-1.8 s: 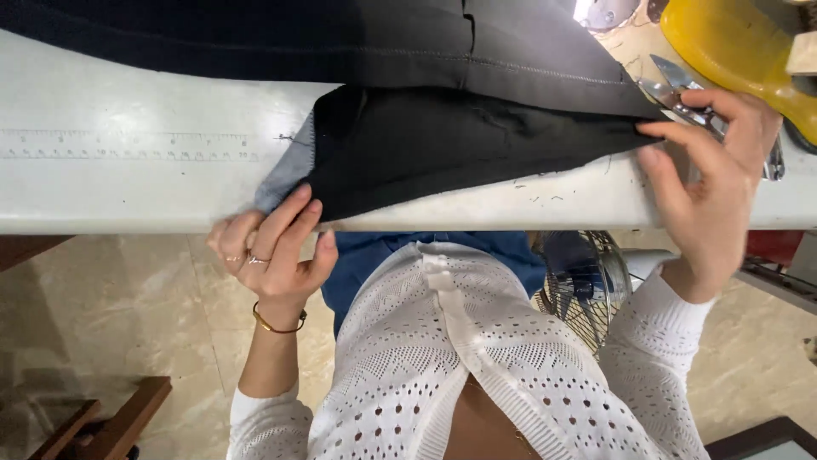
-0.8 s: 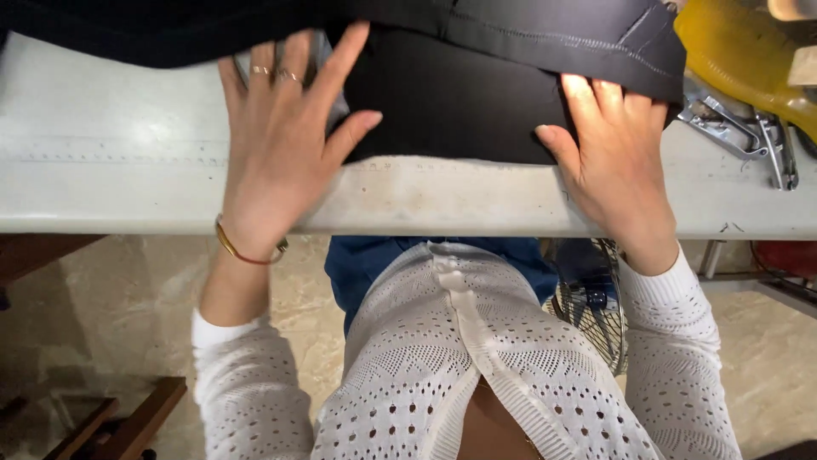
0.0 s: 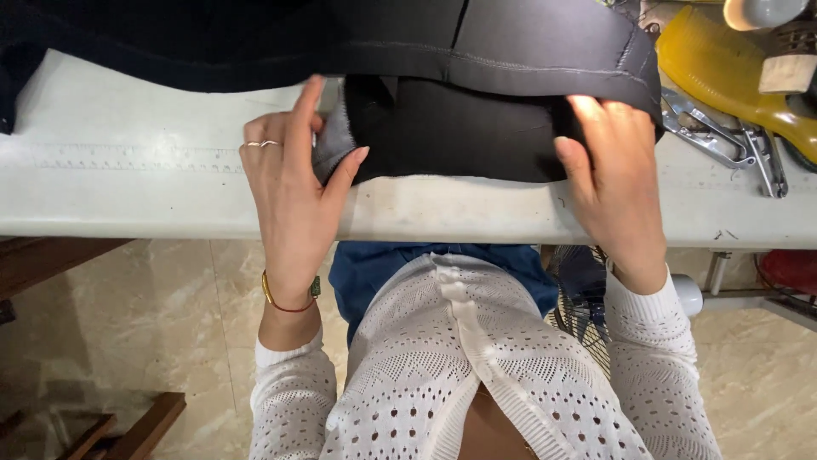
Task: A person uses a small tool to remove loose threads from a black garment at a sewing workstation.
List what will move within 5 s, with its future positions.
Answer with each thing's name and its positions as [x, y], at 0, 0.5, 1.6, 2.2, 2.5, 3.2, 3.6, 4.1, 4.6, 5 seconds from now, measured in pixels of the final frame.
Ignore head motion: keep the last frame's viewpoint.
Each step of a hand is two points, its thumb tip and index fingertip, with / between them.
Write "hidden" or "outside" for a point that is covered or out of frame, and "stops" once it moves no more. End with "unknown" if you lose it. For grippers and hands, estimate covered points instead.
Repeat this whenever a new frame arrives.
black garment: [428, 70] [421, 73] [432, 73] [432, 62] [441, 38] [420, 66] [420, 87] [431, 89] [428, 80] [435, 81]
left hand: [365, 143]/[319, 85] [372, 170]/[341, 142] [366, 160]/[292, 77] [382, 187]/[321, 120] [367, 180]/[301, 116] [319, 152]/[300, 126] [296, 163]/[253, 121] [393, 191]/[383, 170] [390, 168]/[385, 168] [406, 168]/[400, 175]
right hand: [563, 138]/[569, 99] [527, 152]/[534, 135] [481, 187]/[512, 154] [438, 140]/[401, 109] [412, 104]/[380, 99] [470, 211]/[457, 179] [575, 165]/[582, 163] [504, 197]/[504, 179] [506, 160]/[507, 142] [418, 181]/[416, 160]

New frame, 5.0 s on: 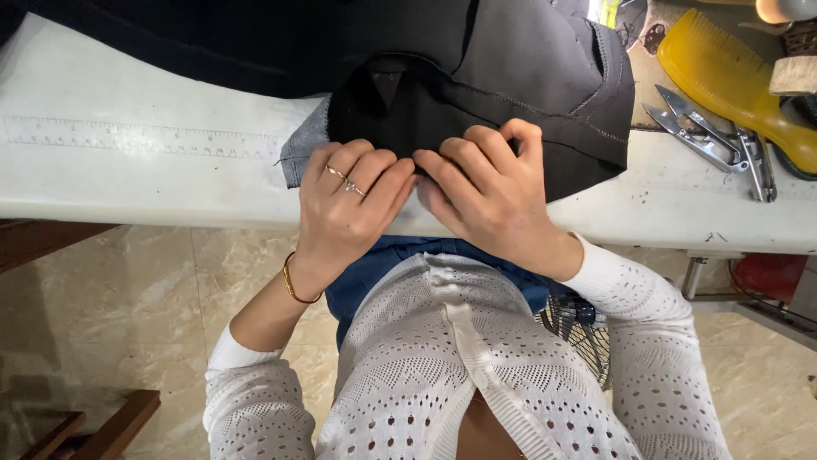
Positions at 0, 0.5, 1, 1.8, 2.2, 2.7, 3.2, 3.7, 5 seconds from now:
black garment: [447, 74] [447, 82] [224, 233] [445, 107] [450, 104] [449, 109] [451, 114] [446, 113] [444, 111]
left hand: [413, 162]/[406, 168] [398, 197]/[401, 187] [341, 322]/[296, 284] [424, 246]/[417, 198] [507, 257]/[502, 198] [492, 244]/[492, 199] [488, 238]/[479, 185] [477, 253]/[479, 218] [347, 241]/[313, 188]
right hand: [424, 176]/[423, 154] [571, 161]/[547, 146] [355, 234]/[348, 234] [558, 233]/[558, 195] [544, 240]/[546, 191] [554, 234]/[569, 165] [548, 216]/[560, 213] [544, 229]/[543, 186] [574, 235]/[582, 186]

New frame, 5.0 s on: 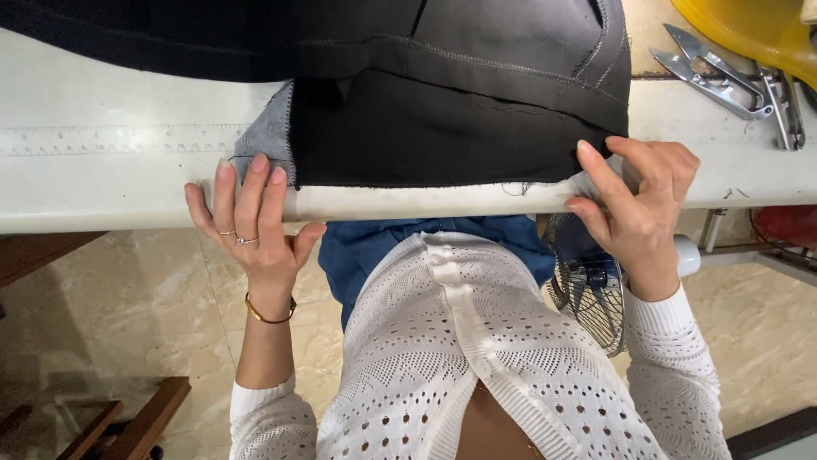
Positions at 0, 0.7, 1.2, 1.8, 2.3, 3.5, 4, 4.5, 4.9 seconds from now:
black garment: [415, 74] [418, 76] [419, 72] [388, 65] [388, 65] [388, 65] [389, 44] [347, 13] [359, 23]
left hand: [324, 229]/[281, 175] [516, 236]/[513, 174] [508, 237]/[520, 194] [530, 324]/[572, 310] [537, 347]/[568, 294] [413, 278]/[412, 248] [25, 77]/[13, 98] [526, 120]/[490, 138] [578, 87]/[532, 84]
right hand: [571, 204]/[579, 147] [564, 213]/[559, 167] [557, 202]/[566, 161] [528, 391]/[482, 365] [500, 366]/[478, 337] [505, 351]/[469, 315] [485, 212]/[487, 148] [490, 163]/[498, 144] [595, 81]/[576, 82]

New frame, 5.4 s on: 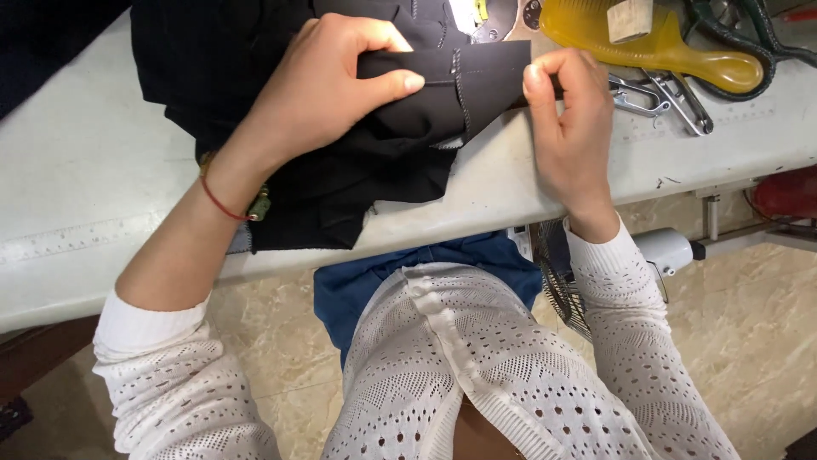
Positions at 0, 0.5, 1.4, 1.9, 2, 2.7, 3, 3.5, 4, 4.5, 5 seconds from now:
black garment: [338, 141] [319, 105] [338, 121] [348, 130] [362, 118] [379, 108] [377, 108] [379, 112] [386, 115] [381, 106] [334, 73]
silver thread snips: [636, 97] [600, 87] [571, 107] [616, 121] [607, 116] [628, 91] [631, 88] [627, 92] [555, 116] [574, 84] [546, 150]
left hand: [418, 81]/[406, 70] [422, 39]/[365, 60] [359, 65]/[340, 60] [348, 77]/[324, 61] [313, 21]/[292, 4] outside [364, 35]/[362, 17] [384, 33]/[387, 44] [404, 14]/[381, 51] outside/[361, 20] [471, 99]/[465, 164]
right hand: [536, 69]/[532, 92] [588, 90]/[603, 82] [518, 93]/[532, 116] [563, 113]/[564, 135] [562, 98]/[566, 124] [585, 67]/[594, 93] [588, 64]/[598, 92] [585, 76]/[601, 62] [495, 113]/[528, 128] [525, 73]/[552, 94] [499, 111]/[515, 111]

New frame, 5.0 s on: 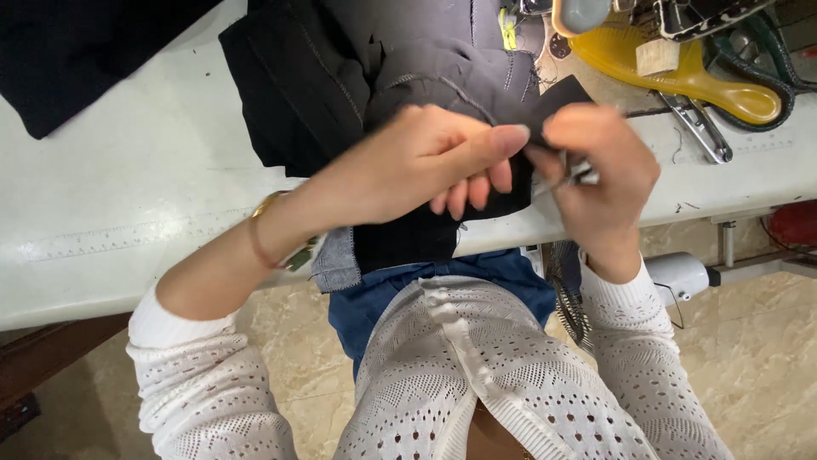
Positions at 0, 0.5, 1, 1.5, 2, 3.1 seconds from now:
black garment: [383, 102] [383, 106] [395, 106] stops
silver thread snips: [571, 175] [539, 171] [568, 166] [538, 156] [508, 146] [531, 137]
left hand: [514, 131]/[500, 188] [465, 83]/[475, 99] [480, 129]/[463, 136] [468, 125]/[427, 158] [459, 130]/[445, 147] [464, 136]/[462, 137]
right hand: [530, 139]/[545, 139] [540, 126]/[534, 138] [539, 142]/[544, 137] [626, 166]/[590, 132] [506, 152]/[508, 169] [489, 123]/[501, 118]

